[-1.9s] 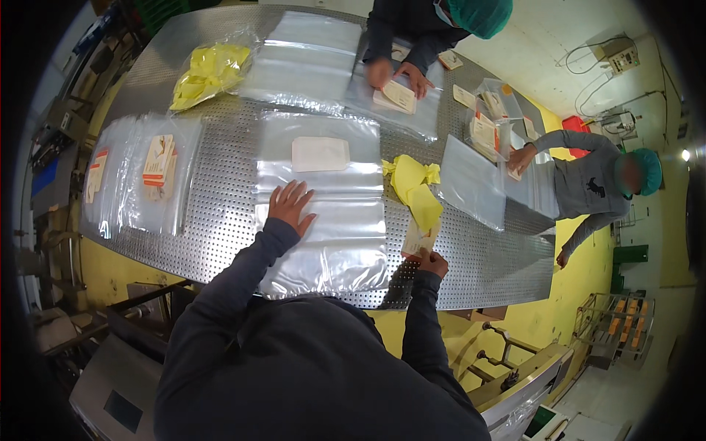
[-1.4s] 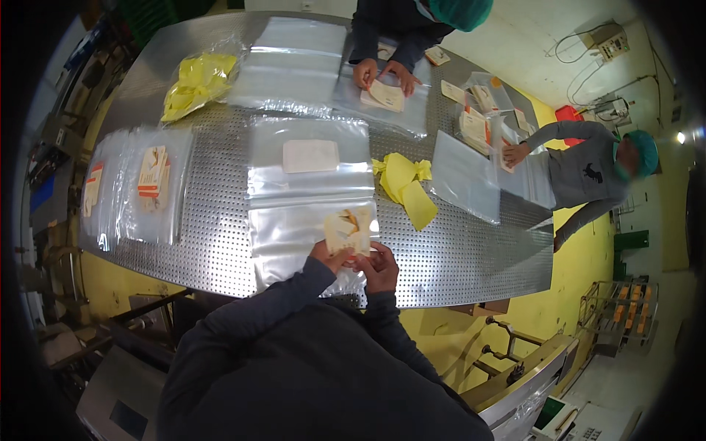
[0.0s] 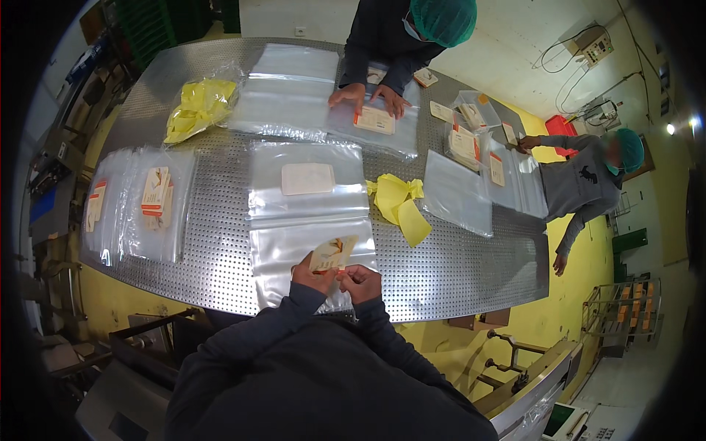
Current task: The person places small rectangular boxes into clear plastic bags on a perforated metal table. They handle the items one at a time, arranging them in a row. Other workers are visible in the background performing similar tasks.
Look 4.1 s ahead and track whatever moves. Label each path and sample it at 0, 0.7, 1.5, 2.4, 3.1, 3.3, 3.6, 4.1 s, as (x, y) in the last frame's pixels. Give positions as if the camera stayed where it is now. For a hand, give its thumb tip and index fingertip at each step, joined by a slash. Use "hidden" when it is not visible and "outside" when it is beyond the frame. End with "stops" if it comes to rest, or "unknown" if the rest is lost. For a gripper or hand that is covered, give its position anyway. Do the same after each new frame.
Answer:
cream and orange sticker label: (333, 254) (333, 248) (283, 231) (318, 269) stops
yellow backing paper: hidden hidden (437, 241) (407, 188) stops
left hand: (336, 269)/(331, 256) (337, 271)/(329, 252) (252, 240)/(253, 240) (293, 282)/(287, 254) (298, 285)/(298, 258) (298, 287)/(299, 262) (298, 289)/(299, 262) (267, 263)/(274, 255)
right hand: (341, 275)/(341, 275) (341, 279)/(342, 280) (445, 262)/(439, 260) (347, 270)/(349, 267) (344, 270)/(347, 266) (343, 269)/(349, 264) (331, 285)/(323, 267) (352, 284)/(351, 278)

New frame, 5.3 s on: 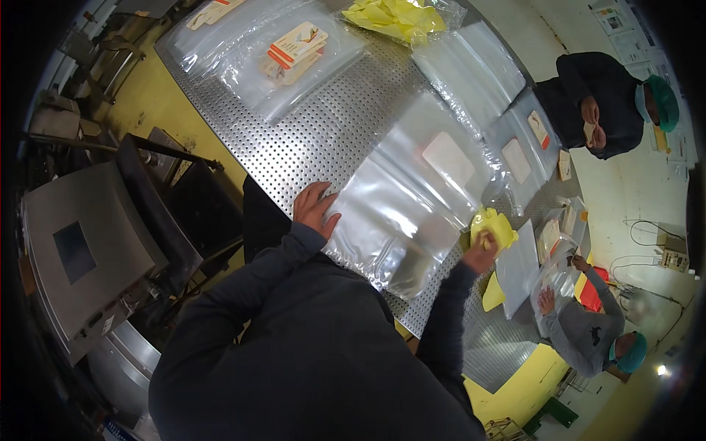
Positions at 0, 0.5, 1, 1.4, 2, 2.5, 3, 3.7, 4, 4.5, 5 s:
clear plastic bag: (386, 229) (386, 229) (380, 220) (372, 204) (368, 201) (375, 209) (388, 226) (409, 240) (401, 233) (389, 228) (390, 228)
left hand: (337, 218)/(335, 196) (343, 204)/(342, 185) (355, 209)/(344, 180) (350, 212)/(352, 193) (356, 206)/(351, 203) (355, 204)/(351, 202) (347, 202)/(345, 191) (411, 280)/(426, 267) (398, 250)/(407, 244) (342, 188)/(340, 175) (326, 186)/(327, 171)
right hand: (480, 233)/(487, 231) (436, 201)/(448, 187) (377, 179)/(382, 165) (392, 197)/(394, 191) (394, 201)/(397, 195) (431, 215)/(449, 202) (417, 257)/(438, 251) (419, 261)/(436, 251) (416, 261)/(438, 251) (413, 255)/(437, 247) (421, 256)/(441, 250)

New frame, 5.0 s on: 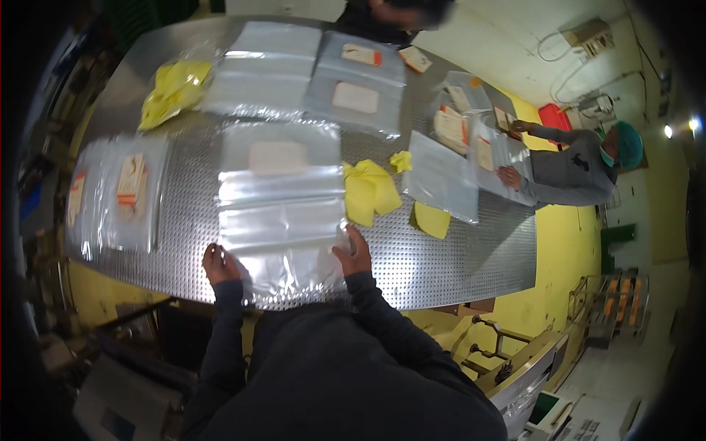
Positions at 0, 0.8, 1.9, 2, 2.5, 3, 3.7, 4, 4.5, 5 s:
stack of cream and orange labels: (459, 98) (460, 97) (431, 235) (414, 263) (405, 259) stops
cream and orange sticker label: hidden hidden hidden (428, 261) (359, 254) (269, 232) (256, 231) (269, 236) (268, 226) (265, 237)
left hand: (227, 258)/(219, 247) (396, 272)/(398, 256) (391, 266)/(396, 252) (383, 256)/(391, 246) (340, 273)/(338, 241) (282, 254)/(282, 245) (273, 258)/(268, 248) (278, 262)/(270, 248) (275, 258)/(254, 227) (231, 238)/(231, 238)
right hand: (336, 247)/(350, 228) (469, 105)/(472, 101) (440, 238)/(440, 231) (423, 268)/(426, 263) (371, 254)/(371, 256) (291, 260)/(292, 259) (283, 265)/(282, 261) (284, 261)/(287, 261) (285, 264)/(285, 265) (373, 251)/(370, 249)

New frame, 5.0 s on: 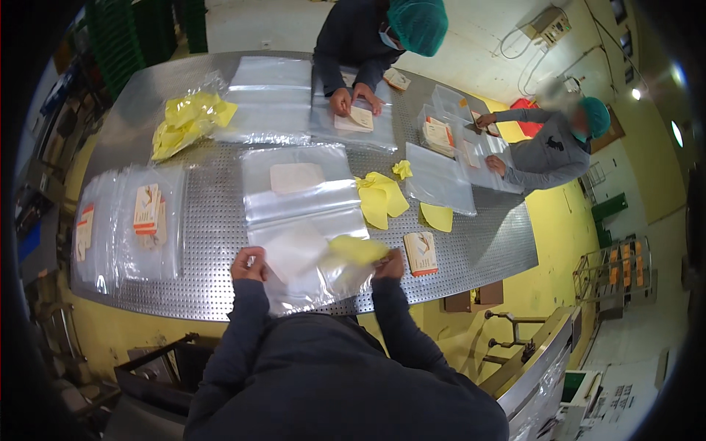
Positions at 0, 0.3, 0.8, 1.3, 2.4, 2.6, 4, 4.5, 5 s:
cream and orange sticker label: (295, 249) (290, 220) (334, 258) (319, 261) (316, 262) (316, 262) (295, 194) (292, 178) (292, 178)
clear plastic bag: (309, 265) (309, 265) (309, 265) (309, 265) (309, 265) (313, 262) (295, 184) (295, 179) (295, 179)
yellow backing paper: (356, 250) (396, 190) stops
cream and orange sticker label: hidden hidden hidden hidden hidden hidden (421, 255) (440, 248) (309, 241)
left hand: (262, 253)/(262, 253) (268, 253)/(269, 248) (309, 295)/(307, 271) (300, 299)/(289, 251) (300, 283)/(297, 257) (299, 285)/(296, 257) (253, 178)/(250, 179) (279, 214)/(269, 200) (325, 259)/(323, 251)
right hand: (390, 251)/(387, 249) (392, 202)/(395, 196) (361, 257)/(360, 257) (344, 253)/(344, 252) (349, 262)/(346, 249) (355, 278)/(353, 266) (431, 264)/(441, 262) (447, 258)/(445, 260) (333, 259)/(335, 256)

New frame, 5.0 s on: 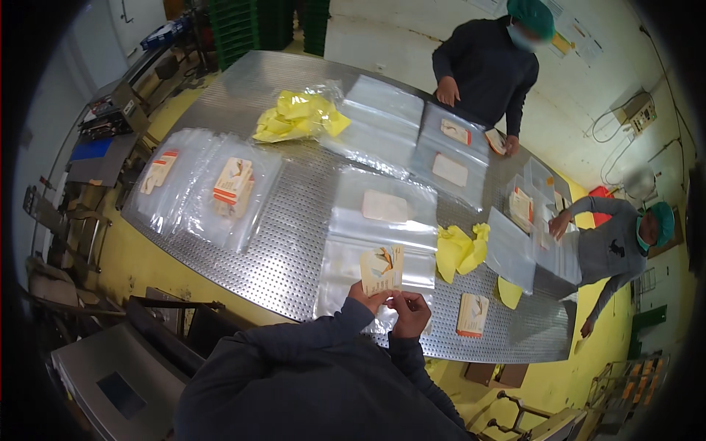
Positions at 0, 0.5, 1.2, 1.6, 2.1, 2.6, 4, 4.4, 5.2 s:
cream and orange sticker label: (382, 270) (372, 263) (372, 267) (371, 255) (373, 250) (378, 253) (393, 260) (404, 272) (391, 300)
left hand: (390, 291)/(390, 284) (383, 289)/(378, 276) (380, 289)/(367, 265) (378, 287)/(366, 255) (375, 284)/(372, 279) (376, 286)/(375, 281) (378, 289)/(382, 286) (382, 291)/(380, 284) (388, 297)/(389, 294)
right hand: (397, 294)/(399, 292) (388, 293)/(387, 292) (381, 296)/(381, 295) (382, 292)/(379, 289) (380, 290)/(376, 287) (380, 291)/(378, 291) (384, 291)/(382, 292) (383, 296)/(383, 293) (394, 304)/(395, 305)

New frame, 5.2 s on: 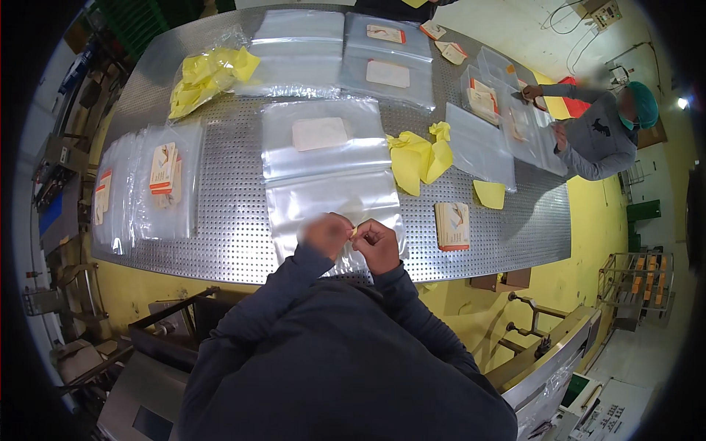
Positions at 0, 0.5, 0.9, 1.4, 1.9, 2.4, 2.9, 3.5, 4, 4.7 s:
cream and orange sticker label: (351, 234) (293, 155) (342, 224) (347, 218) (342, 224) (341, 225) (342, 224) (341, 224) (338, 222) (318, 138)
clear plastic bag: (334, 220) (334, 220) (334, 220) (334, 220) (334, 220) (334, 220) (334, 220) (334, 220) (332, 228) (321, 140)
yellow backing paper: hidden (445, 140) (408, 118) stops
left hand: (346, 231)/(346, 227) (275, 197)/(274, 195) (306, 239)/(307, 233) (318, 248)/(306, 209) (324, 260)/(312, 206) (323, 241)/(319, 211) (322, 241)/(321, 213) (323, 245)/(315, 212) (295, 249)/(299, 225) (263, 124)/(254, 119)
right hand: (356, 237)/(358, 238) (438, 163)/(443, 154) (374, 214)/(373, 209) (375, 212)/(382, 201) (369, 221)/(376, 212) (368, 220)/(375, 211) (368, 220)/(374, 212) (373, 231)/(371, 210) (377, 223)/(379, 226) (465, 239)/(475, 237)

